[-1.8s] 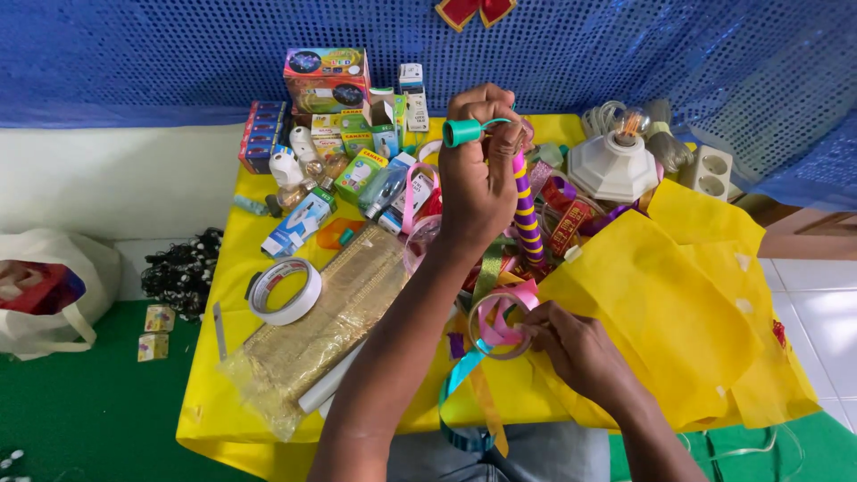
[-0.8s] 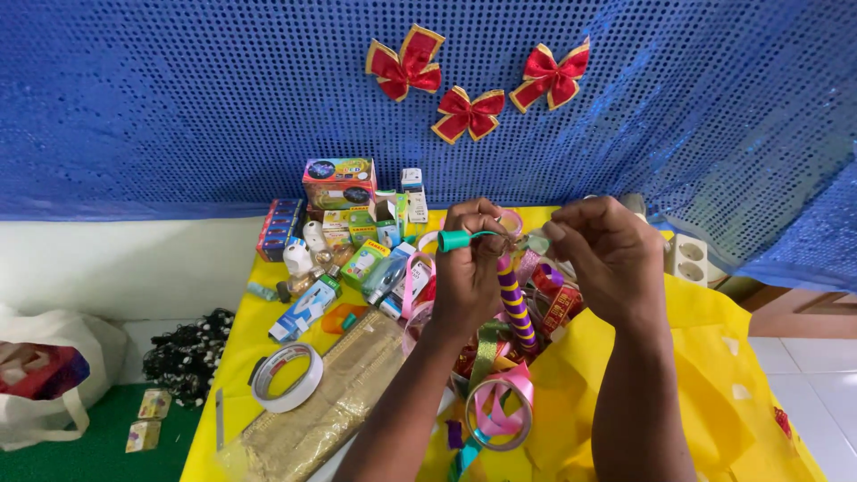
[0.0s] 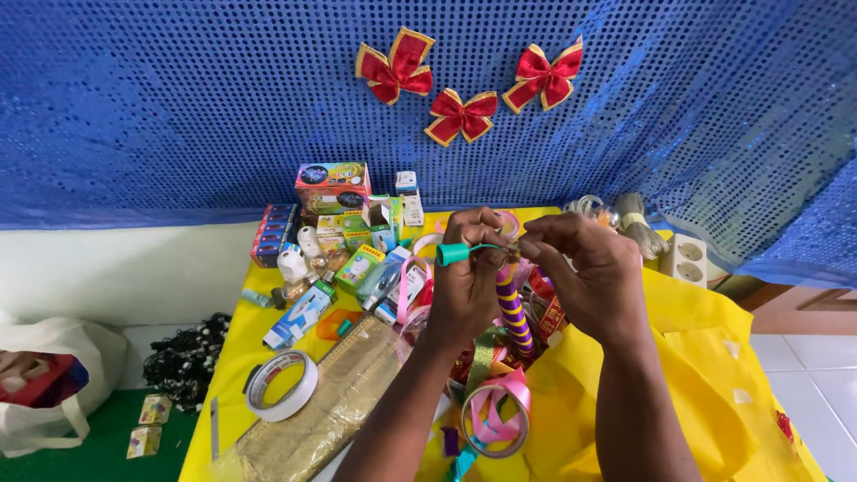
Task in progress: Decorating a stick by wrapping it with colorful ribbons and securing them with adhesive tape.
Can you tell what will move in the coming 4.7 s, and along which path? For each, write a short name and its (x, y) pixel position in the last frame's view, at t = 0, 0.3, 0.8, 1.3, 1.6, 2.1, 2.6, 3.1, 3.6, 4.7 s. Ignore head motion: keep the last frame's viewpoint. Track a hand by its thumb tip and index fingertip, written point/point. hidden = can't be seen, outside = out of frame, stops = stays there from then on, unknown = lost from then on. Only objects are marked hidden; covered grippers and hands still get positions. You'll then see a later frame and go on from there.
right hand: (531, 242)/(531, 231) (533, 246)/(529, 236) (512, 253)/(506, 243) (521, 242)/(516, 236) (524, 242)/(518, 229) (519, 243)/(513, 236) (522, 243)/(508, 233) (522, 239)/(509, 230) (523, 241)/(513, 229) (514, 249)/(510, 223)

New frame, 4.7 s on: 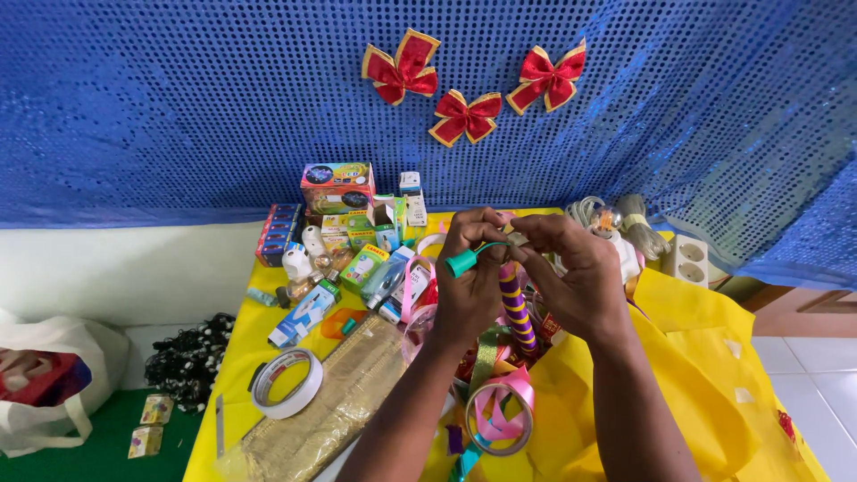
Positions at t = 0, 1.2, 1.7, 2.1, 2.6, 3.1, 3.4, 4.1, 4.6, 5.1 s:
green bulb socket with wire: (461, 262) (459, 258) (456, 250) (456, 241) (455, 240) (461, 258) (460, 255) (468, 255) (478, 225) (483, 220)
small piece of clear tape: (516, 238) (511, 242) (508, 246) (502, 250) (502, 249) (507, 247) (506, 244) (510, 241) (523, 231) (529, 223)
left hand: (492, 238)/(497, 243) (489, 233)/(496, 238) (488, 233)/(493, 235) (494, 231)/(495, 234) (499, 237)/(495, 236) (501, 246)/(498, 243) (497, 244)/(494, 240) (501, 242)/(498, 234) (488, 238)/(463, 246) (531, 262)/(527, 227)
right hand: (519, 247)/(516, 221) (516, 247)/(514, 230) (511, 251)/(511, 239) (512, 247)/(508, 251) (514, 246)/(503, 250) (517, 252)/(518, 237) (514, 253)/(513, 240) (519, 240)/(520, 237) (536, 228)/(535, 226) (546, 223)/(543, 224)

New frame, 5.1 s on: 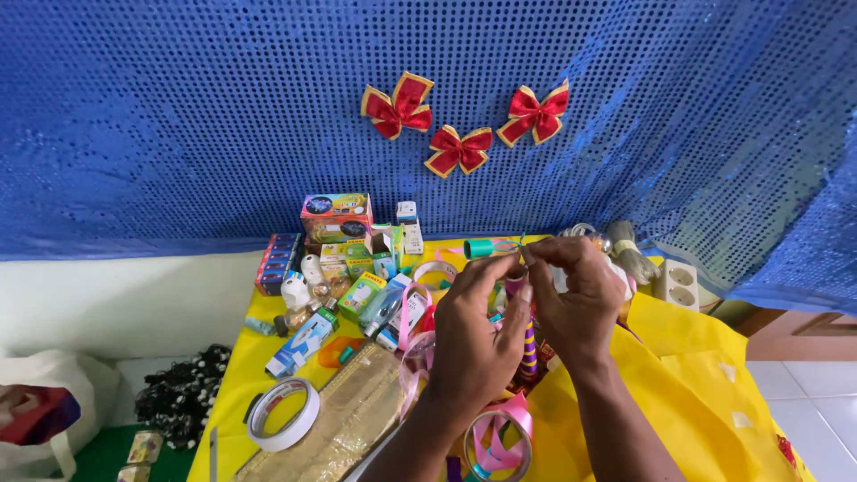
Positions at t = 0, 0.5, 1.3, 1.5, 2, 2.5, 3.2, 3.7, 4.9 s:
green bulb socket with wire: (478, 248) (463, 234) (449, 237) (445, 237) (454, 238) (469, 235) (470, 220) (458, 226) (467, 226)
purple and yellow striped stick: (526, 332) (518, 326) (505, 329) stops
small piece of clear tape: (522, 250) (508, 257) (487, 260) (483, 260) (496, 265) (498, 263) (494, 262) (496, 259) (504, 259)
left hand: (524, 288)/(520, 255) (507, 271)/(504, 244) (484, 262)/(478, 246) (480, 263)/(476, 247) (483, 258)/(482, 250) (490, 259)/(491, 254) (487, 258)/(485, 255) (487, 258)/(481, 253) (500, 259)/(486, 245)
right hand: (538, 250)/(535, 252) (524, 261)/(519, 257) (510, 266)/(500, 250) (500, 264)/(489, 258) (517, 264)/(508, 256) (506, 272)/(504, 273) (488, 295)/(496, 267) (497, 284)/(504, 266) (511, 264)/(513, 274)

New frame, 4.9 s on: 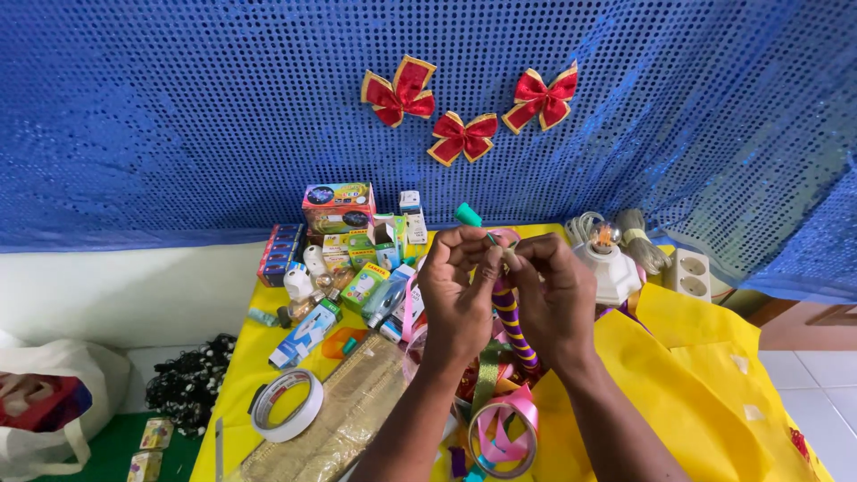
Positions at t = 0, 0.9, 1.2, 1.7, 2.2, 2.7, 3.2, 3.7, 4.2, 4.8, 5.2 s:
green bulb socket with wire: (467, 214) (474, 208) (480, 202) (478, 203) (467, 211) (452, 213) (449, 217) (446, 217) (448, 214) (444, 216) (442, 218)
small piece of clear tape: (505, 248) (513, 247) (506, 249) (509, 247) (505, 247) (495, 241) (491, 244) stops
left hand: (501, 248)/(487, 234) (507, 254)/(499, 234) (499, 250)/(493, 239) (500, 254)/(497, 236) (506, 255)/(503, 245) (496, 251)/(494, 232) (487, 243)/(489, 230) (481, 244)/(479, 233) stops
right hand: (512, 253)/(514, 264) (518, 251)/(518, 255) (513, 250)/(517, 258) (515, 246)/(517, 255) (515, 246)/(517, 259) (497, 251)/(502, 246) (486, 263)/(494, 258) (489, 263)/(493, 268) (485, 261)/(489, 268) (484, 261)/(490, 267) (490, 263)/(501, 253)

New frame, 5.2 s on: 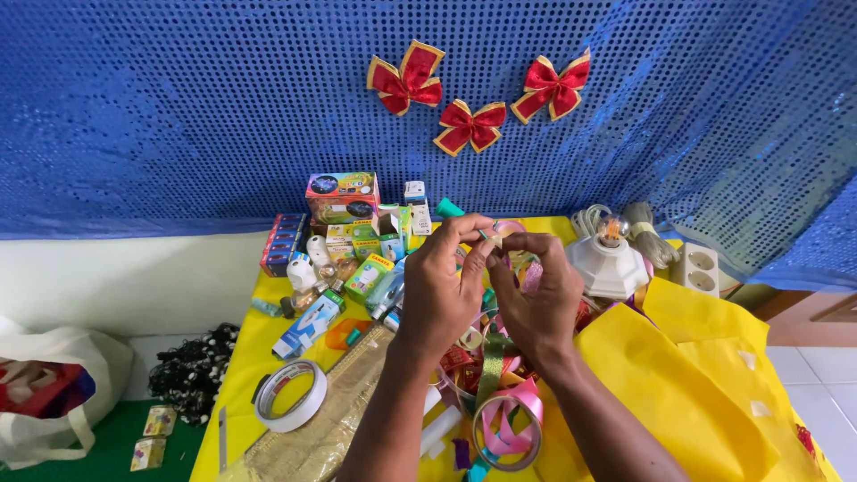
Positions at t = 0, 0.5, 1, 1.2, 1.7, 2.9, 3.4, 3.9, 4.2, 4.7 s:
green bulb socket with wire: (449, 209) (445, 214) (443, 213) (443, 213) (459, 219) (470, 217) (468, 217) stops
small piece of clear tape: (494, 240) (493, 238) (492, 235) (491, 234) (509, 240) (516, 238) stops
left hand: (488, 241)/(491, 223) (484, 237)/(492, 223) (490, 244)/(496, 225) (487, 241)/(495, 218) (509, 252)/(518, 219) (513, 255)/(520, 213) (511, 254)/(508, 210) (507, 249)/(506, 216) (510, 250)/(517, 236) (509, 248)/(517, 232)
right hand: (497, 256)/(509, 245) (494, 254)/(506, 242) (495, 256)/(506, 237) (501, 252)/(503, 236) (521, 240)/(522, 242) (533, 236)/(528, 249) (529, 241)/(524, 254) (520, 241)/(519, 252) (527, 238)/(524, 252) (528, 238)/(524, 251)

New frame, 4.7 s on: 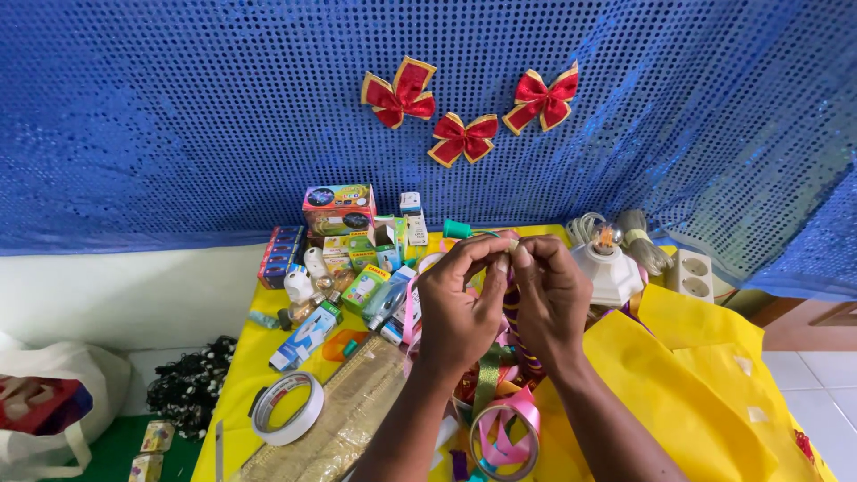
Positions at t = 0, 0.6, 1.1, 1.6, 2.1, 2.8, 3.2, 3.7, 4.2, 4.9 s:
small piece of clear tape: (512, 245) (498, 249) (494, 255) (486, 256) (488, 251) (493, 250) stops
left hand: (501, 257)/(509, 242) (486, 249)/(488, 231) (487, 249)/(503, 235) (515, 262)/(495, 234) (488, 256)/(491, 236) (480, 253)/(491, 238) (485, 256)/(493, 242) (485, 255)/(495, 238) (488, 265)/(498, 241) (489, 266)/(500, 234)
right hand: (521, 248)/(517, 260) (492, 264)/(504, 257) (486, 267)/(492, 270) (477, 267)/(493, 279) (488, 263)/(494, 267) (495, 262)/(503, 256) (502, 260)/(504, 259) (503, 257)/(496, 266) (500, 260)/(499, 264) (503, 260)/(502, 268)

